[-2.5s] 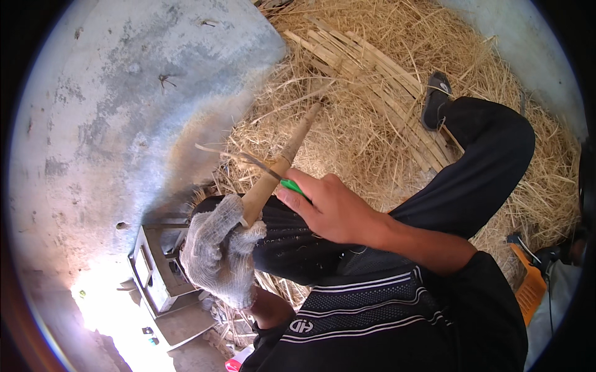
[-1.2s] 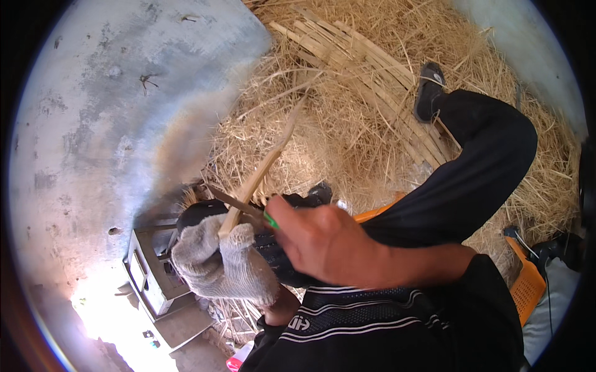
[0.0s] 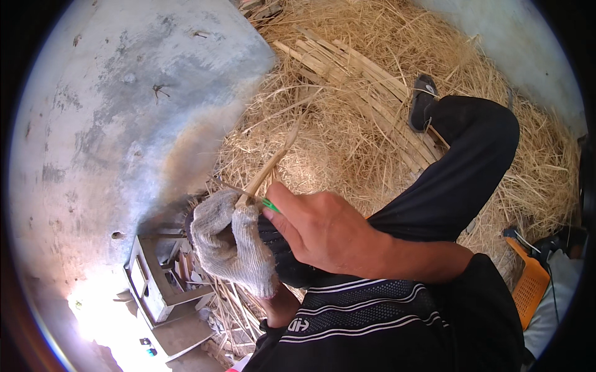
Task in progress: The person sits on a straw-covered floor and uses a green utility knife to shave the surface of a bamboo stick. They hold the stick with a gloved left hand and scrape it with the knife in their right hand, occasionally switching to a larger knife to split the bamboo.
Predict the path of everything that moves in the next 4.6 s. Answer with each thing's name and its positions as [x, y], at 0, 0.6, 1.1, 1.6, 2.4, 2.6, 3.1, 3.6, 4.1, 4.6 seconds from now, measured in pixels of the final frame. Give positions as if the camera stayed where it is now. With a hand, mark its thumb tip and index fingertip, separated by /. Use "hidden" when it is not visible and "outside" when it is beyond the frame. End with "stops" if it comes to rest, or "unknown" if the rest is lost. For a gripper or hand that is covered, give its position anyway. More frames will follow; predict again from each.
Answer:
long bamboo stick: [277, 158] [277, 154] [285, 146] [286, 152] [272, 160] [269, 164] [269, 157] [280, 155] [263, 155] [263, 153]
green utility knife: [269, 205] [275, 198] [284, 192] [299, 163] [282, 172] [270, 212] [268, 195] [303, 156] [273, 179] [276, 168]
left hand: [247, 202]/[235, 205] [244, 196]/[233, 205] [256, 184]/[240, 192] [252, 193]/[241, 202] [242, 193]/[235, 203] [239, 195]/[232, 202] [236, 192]/[228, 197] [246, 186]/[243, 192] [226, 190]/[223, 196] [227, 186]/[223, 196]
right hand: [272, 221]/[277, 202] [274, 210]/[282, 196] [281, 204]/[293, 193] [301, 169]/[312, 168] [286, 179]/[294, 172] [271, 223]/[284, 213] [263, 210]/[276, 200] [307, 167]/[315, 162] [277, 184]/[289, 177] [278, 178]/[286, 173]

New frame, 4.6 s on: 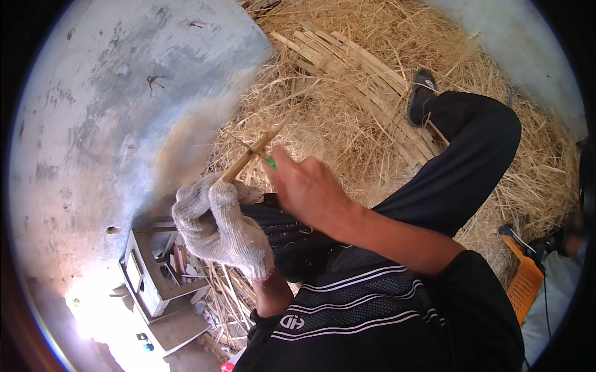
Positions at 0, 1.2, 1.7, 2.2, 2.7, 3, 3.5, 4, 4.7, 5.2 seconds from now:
long bamboo stick: [257, 149] [269, 146] [263, 145] [277, 150] [278, 139] [270, 134] [284, 139] [282, 140] [272, 147] [270, 150]
green utility knife: [271, 163] [262, 173] [272, 147] [282, 155] [280, 146] [288, 139] [291, 138] [261, 178] [268, 165] [249, 178]
left hand: [220, 184]/[216, 194] [223, 183]/[222, 195] [217, 177]/[211, 179] [235, 186]/[234, 201] [228, 181]/[219, 187] [226, 164]/[215, 168] [243, 161]/[235, 154] [230, 179]/[226, 175] [230, 181]/[221, 182] [220, 187]/[215, 179]
right hand: [273, 173]/[281, 168] [271, 180]/[280, 174] [268, 160]/[275, 153] [300, 173]/[300, 160] [293, 157]/[295, 147] [278, 144]/[285, 146] [300, 148]/[306, 142] [273, 183]/[281, 170] [281, 171]/[289, 166] [264, 183]/[276, 176]

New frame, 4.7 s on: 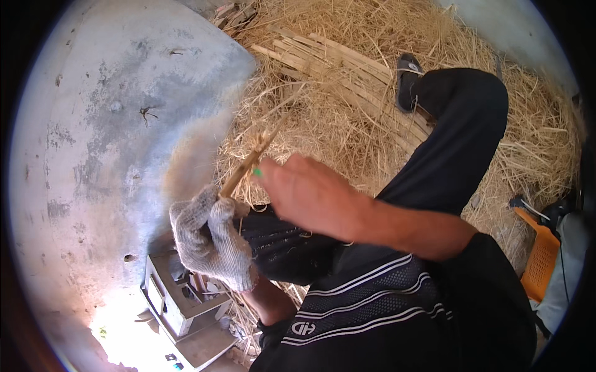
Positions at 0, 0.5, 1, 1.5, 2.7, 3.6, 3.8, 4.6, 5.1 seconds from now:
green utility knife: [258, 173] [241, 187] [249, 196] [280, 160] [278, 173] [258, 195] [277, 159] [271, 165] [272, 165]
left hand: [219, 192]/[211, 195] [212, 199]/[206, 192] [224, 198]/[218, 198] [224, 197]/[219, 188] [242, 202]/[221, 199] [228, 194]/[210, 198] [232, 193]/[217, 199] [216, 194]/[205, 203] [221, 196]/[214, 204]
right hand: [271, 177]/[278, 171] [255, 190]/[266, 182] [251, 211]/[263, 197] [280, 161]/[290, 154] [284, 189]/[289, 180] [268, 201]/[275, 194] [278, 166]/[285, 159] [272, 173]/[280, 165] [273, 177]/[278, 174]

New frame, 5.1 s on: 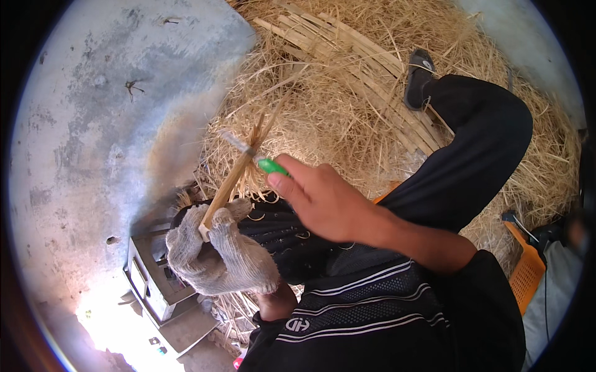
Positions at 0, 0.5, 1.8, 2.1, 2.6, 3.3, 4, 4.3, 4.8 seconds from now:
long bamboo stick: [245, 159] [237, 156] [250, 160] [248, 169] [249, 168] [246, 172] [253, 166] [249, 165] [243, 166]
green utility knife: [272, 166] [256, 158] [249, 210] [271, 176] [263, 211] [260, 194] [273, 217] [271, 215] [239, 207]
left hand: [213, 210]/[204, 218] [202, 199]/[194, 211] [210, 224]/[205, 218] [218, 229]/[212, 218] [221, 227]/[216, 215] [224, 216]/[215, 214] [227, 221]/[214, 213] [228, 221]/[212, 212] [201, 217]/[198, 212]
right hand: [273, 182]/[278, 176] [268, 184]/[269, 170] [254, 224]/[257, 203] [281, 187]/[289, 177] [269, 225]/[274, 210] [276, 200]/[282, 189] [269, 236]/[284, 225] [265, 234]/[281, 227] [249, 226]/[261, 208]

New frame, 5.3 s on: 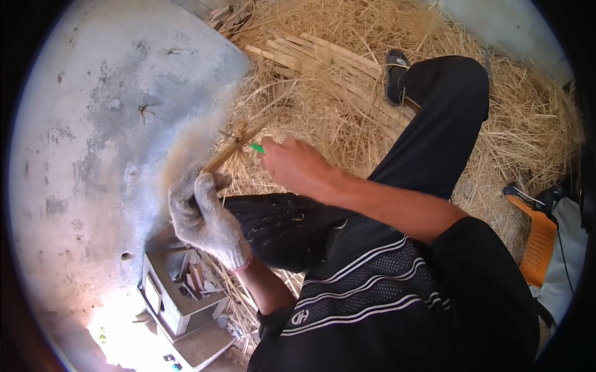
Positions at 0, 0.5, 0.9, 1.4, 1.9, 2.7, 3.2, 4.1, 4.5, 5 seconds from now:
green utility knife: [257, 148] [264, 149] [264, 155] [252, 179] [275, 178] [269, 177] [250, 197] [252, 189] [277, 161] [246, 203]
left hand: [206, 183]/[207, 182] [216, 178]/[212, 177] [209, 181]/[205, 177] [213, 180]/[208, 177] [213, 181]/[206, 177] [216, 186]/[211, 181] [215, 186]/[211, 180] [222, 180]/[214, 175] [205, 180]/[207, 180] [206, 180]/[208, 180]
right hand: [264, 159]/[273, 149] [260, 160]/[266, 152] [262, 163]/[268, 156] [253, 182]/[260, 171] [265, 148]/[248, 166] [274, 198]/[266, 169] [269, 197]/[264, 174] [258, 195]/[253, 175] [276, 173]/[273, 156] [258, 195]/[258, 176]

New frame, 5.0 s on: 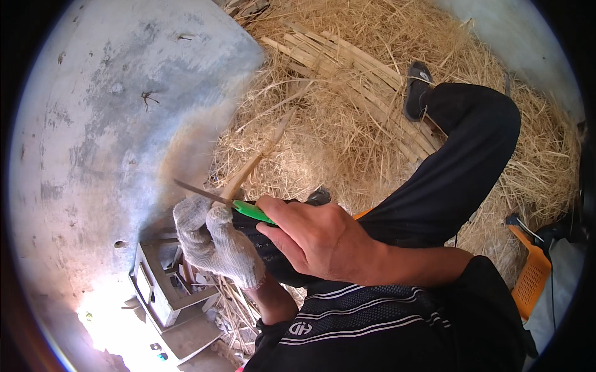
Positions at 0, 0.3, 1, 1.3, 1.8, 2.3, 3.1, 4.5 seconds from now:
long bamboo stick: [257, 159] [262, 157] [250, 145] [265, 130] [264, 99] [244, 99] [208, 76] [196, 97]
green utility knife: [252, 212] [260, 201] [352, 143] [493, 125] [433, 176] hidden hidden hidden
large long-bladed knife: [508, 86] [508, 86] [508, 86] [508, 86] [508, 95] [505, 99] outside [212, 117]
left hand: [216, 202]/[217, 200] [223, 202]/[221, 199] [187, 196]/[183, 177] [185, 179]/[180, 162] [143, 129]/[132, 116] [134, 113]/[118, 106] [172, 68]/[168, 60] [161, 82]/[165, 78]
right hand: [273, 220]/[274, 198] [278, 213]/[280, 195] [380, 156]/[367, 141] [491, 122]/[476, 116] [499, 121]/[504, 119] [499, 124]/[502, 121] [433, 96]/[413, 89] [299, 162]/[313, 156]

